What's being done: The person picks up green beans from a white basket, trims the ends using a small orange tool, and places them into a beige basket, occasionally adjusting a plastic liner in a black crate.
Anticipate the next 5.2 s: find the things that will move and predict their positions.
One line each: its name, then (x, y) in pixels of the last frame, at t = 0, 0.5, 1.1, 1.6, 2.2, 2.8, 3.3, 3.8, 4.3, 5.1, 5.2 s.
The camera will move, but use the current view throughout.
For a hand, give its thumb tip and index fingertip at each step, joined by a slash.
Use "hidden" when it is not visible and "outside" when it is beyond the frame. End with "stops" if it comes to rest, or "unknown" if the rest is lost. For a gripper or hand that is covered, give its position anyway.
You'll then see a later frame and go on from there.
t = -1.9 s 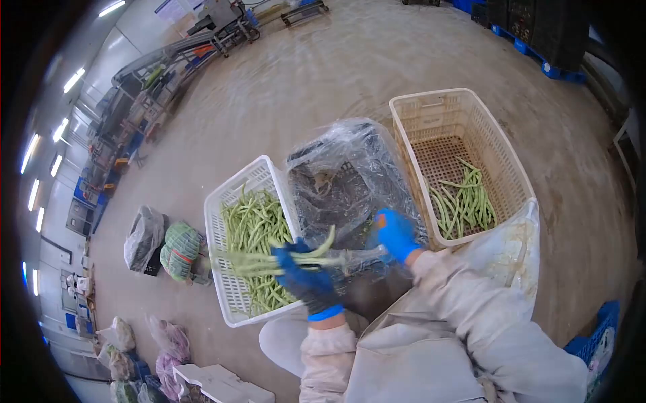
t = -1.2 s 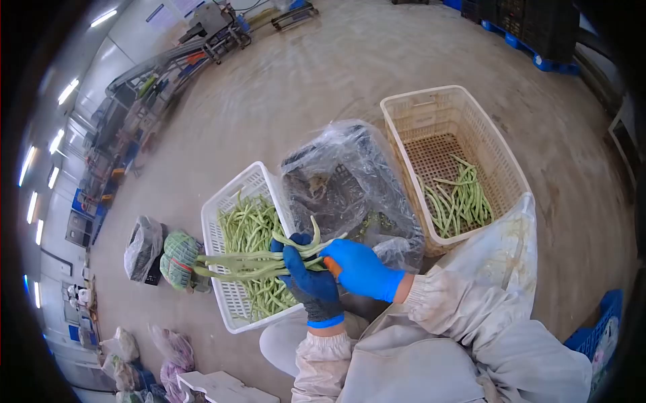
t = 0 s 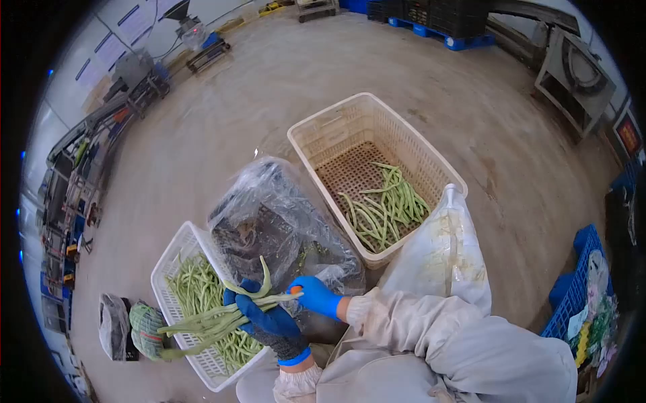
small orange trimming tool: (296, 291) (297, 287) (298, 283) (297, 278) (292, 286) (219, 317) (239, 292) (270, 285) (301, 278) (275, 318) (279, 328)
bunch of green beans: (230, 315) (377, 193) (377, 193) (377, 193) (377, 193) (377, 193) (377, 193) hidden hidden hidden hidden
bunch of green beans: hidden hidden (224, 315) (230, 323) (190, 336) (200, 310) (225, 315) (244, 319) (252, 315) (280, 325) (282, 330)
left hand: (240, 300)/(238, 282) (320, 216)/(295, 213) (244, 310)/(224, 317) (240, 324)/(232, 328) (201, 347)/(200, 343) (208, 319)/(213, 303) (240, 331)/(238, 312) (257, 339)/(262, 320) (269, 330)/(276, 311) (278, 346)/(302, 311) (292, 344)/(311, 315)
right hand: (291, 294)/(290, 293) (317, 278)/(316, 277) (293, 284)/(288, 275) (291, 277)/(286, 272) (286, 285)/(281, 283) (216, 318)/(202, 303) (234, 289)/(223, 279) (276, 293)/(262, 291) (287, 281)/(272, 268) (262, 329)/(260, 322) (265, 334)/(262, 329)

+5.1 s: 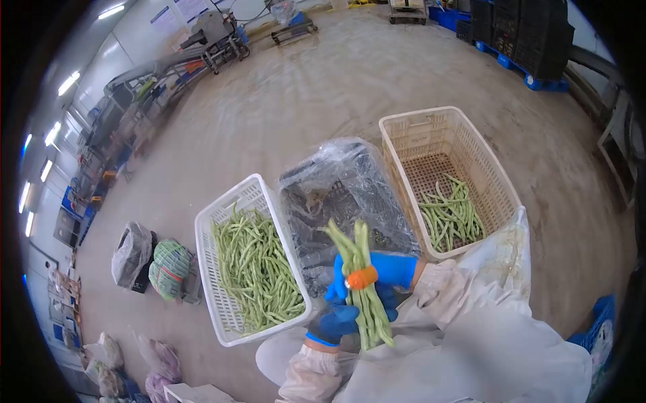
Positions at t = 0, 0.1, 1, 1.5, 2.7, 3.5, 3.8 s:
small orange trimming tool: (360, 278) (359, 289) (378, 253) (379, 227) (357, 245) (362, 243) hidden
bunch of green beans: (363, 285) (362, 291) (337, 288) (345, 282) (343, 288) stops
left hand: (352, 307)/(377, 281) (365, 309)/(384, 287) (345, 304)/(338, 295) (357, 298)/(351, 290) (352, 307)/(346, 294) (350, 301)/(344, 294) (348, 302)/(339, 295)
right hand: (345, 285)/(340, 279) (346, 291)/(338, 287) (376, 255)/(368, 256) (377, 231)/(371, 223) (358, 247)/(348, 243) (359, 238)/(346, 231) (368, 248)/(358, 245)

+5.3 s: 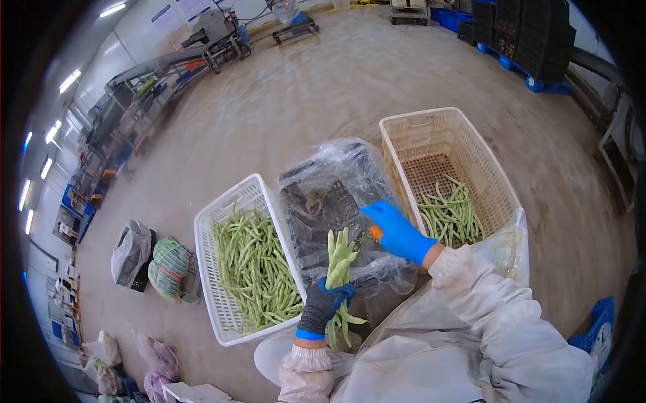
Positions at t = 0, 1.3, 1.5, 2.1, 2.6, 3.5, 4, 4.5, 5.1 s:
small orange trimming tool: (376, 233) (360, 261) (361, 250) (360, 285) (380, 242) (350, 269) (333, 284) (337, 277) (351, 257)
bunch of green beans: (338, 280) (333, 285) (336, 285) (302, 275) (302, 284) (298, 283) (288, 282) (293, 278) (293, 276)
left hand: (349, 288)/(346, 284) (346, 290)/(343, 288) (348, 289)/(348, 287) (311, 269)/(312, 263) (300, 273)/(306, 266) (289, 274)/(296, 266) (295, 271)/(296, 258) (303, 267)/(315, 261) (285, 265)/(292, 256)
right hand: (373, 224)/(369, 217) (361, 259)/(357, 257) (363, 250)/(356, 245) (359, 285)/(347, 277) (371, 252)/(363, 245) (383, 252)/(379, 246) (329, 282)/(322, 274) (336, 276)/(334, 270) (353, 253)/(347, 250)

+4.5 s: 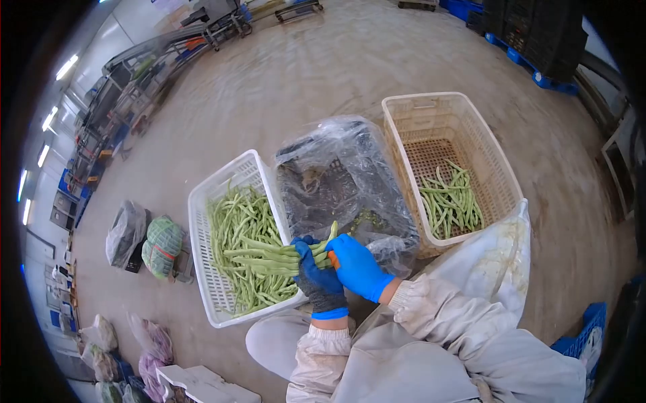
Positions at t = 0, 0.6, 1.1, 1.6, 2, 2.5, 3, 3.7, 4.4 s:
small orange trimming tool: (333, 259) (349, 238) (340, 244) (360, 226) (358, 249) (353, 241) (364, 247) (366, 287) (378, 227)
bunch of green beans: (288, 259) (288, 256) (287, 259) (286, 254) (287, 257) (288, 257) (290, 272) (287, 289) (287, 269)
left hand: (298, 247)/(311, 241) (279, 245)/(287, 235) (289, 247)/(291, 233) (265, 251)/(268, 237) (263, 256)/(265, 241) (267, 255)/(271, 239) (264, 270)/(266, 265) (274, 281)/(279, 294) (270, 267)/(276, 255)
right hand: (333, 257)/(330, 251) (352, 234)/(345, 230) (338, 245)/(335, 241) (364, 223)/(355, 213) (354, 249)/(341, 236) (355, 243)/(344, 233) (354, 248)/(345, 252) (361, 287)/(347, 284) (370, 230)/(367, 225)

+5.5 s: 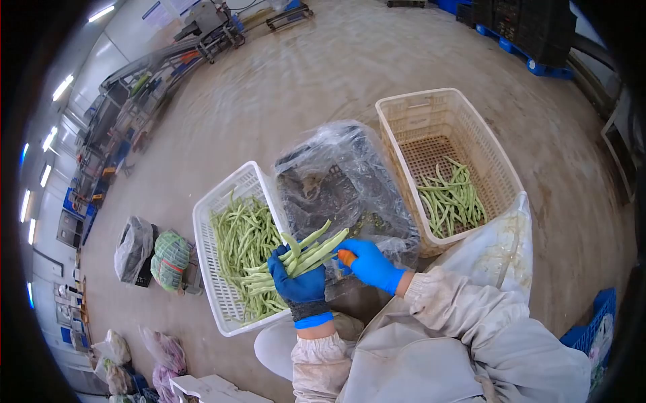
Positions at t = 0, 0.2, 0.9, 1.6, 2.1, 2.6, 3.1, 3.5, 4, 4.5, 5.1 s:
small orange trimming tool: (346, 257) (371, 227) (350, 248) (372, 235) (404, 228) (435, 201) (449, 189) (464, 178) (452, 192) (485, 163) (459, 178)
bunch of green beans: (290, 265) (292, 266) (269, 265) (293, 268) (350, 227) (388, 200) (404, 192) (412, 195) (415, 193) (414, 200) (437, 197)
left hand: (270, 261)/(278, 250) (271, 265)/(278, 253) (250, 264)/(251, 248) (267, 256)/(270, 246) (357, 212)/(364, 197) (411, 186)/(410, 172) (423, 174)/(429, 173) (430, 179)/(435, 181) (432, 178)/(438, 178) (439, 186)/(442, 191) (438, 193)/(436, 184)
right hand: (342, 255)/(337, 254) (365, 231)/(363, 228) (344, 248)/(339, 247) (363, 231)/(349, 215) (399, 228)/(384, 213) (431, 200)/(424, 184) (448, 187)/(440, 170) (463, 173)/(461, 162) (451, 190)/(449, 189) (486, 164)/(484, 160) (356, 196)/(350, 166)

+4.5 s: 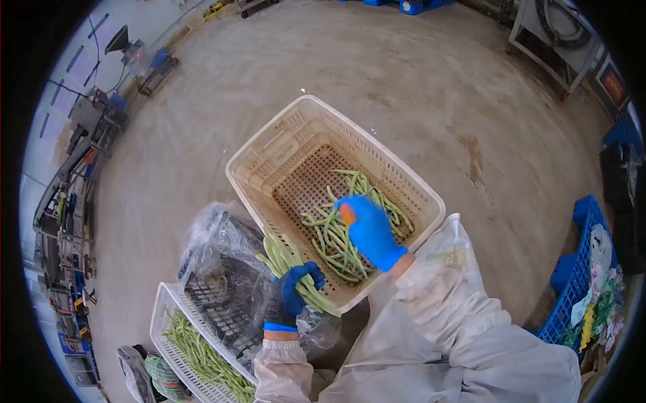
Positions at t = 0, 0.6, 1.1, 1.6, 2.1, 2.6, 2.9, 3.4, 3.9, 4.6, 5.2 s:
small orange trimming tool: (347, 215) (313, 265) (285, 307) (288, 340) (285, 337) (286, 348) (273, 368) (161, 385) (156, 369) (197, 381) (181, 387)
bunch of green beans: (296, 277) (327, 247) (327, 247) hidden hidden hidden hidden hidden hidden hidden hidden
bunch of green beans: hidden hidden hidden (233, 370) (236, 370) (206, 378) (194, 392) (175, 387) (196, 395) (200, 392) outside
left hand: (303, 269)/(314, 267) (315, 263)/(309, 250) (204, 384)/(203, 378) (258, 376)/(241, 371) (253, 374)/(239, 369) (219, 387)/(217, 382) (191, 393)/(192, 388) (189, 395)/(185, 384) (199, 399)/(200, 386) (198, 392)/(192, 382) outside/(197, 394)
right hand: (349, 216)/(344, 211) (216, 348)/(194, 325) (276, 307)/(271, 305) (283, 338)/(281, 337) (280, 334)/(278, 333) (279, 346)/(277, 346) (265, 366)/(263, 365) (158, 391)/(155, 373) (146, 369)/(158, 368) (191, 384)/(189, 377) (179, 389)/(174, 385)

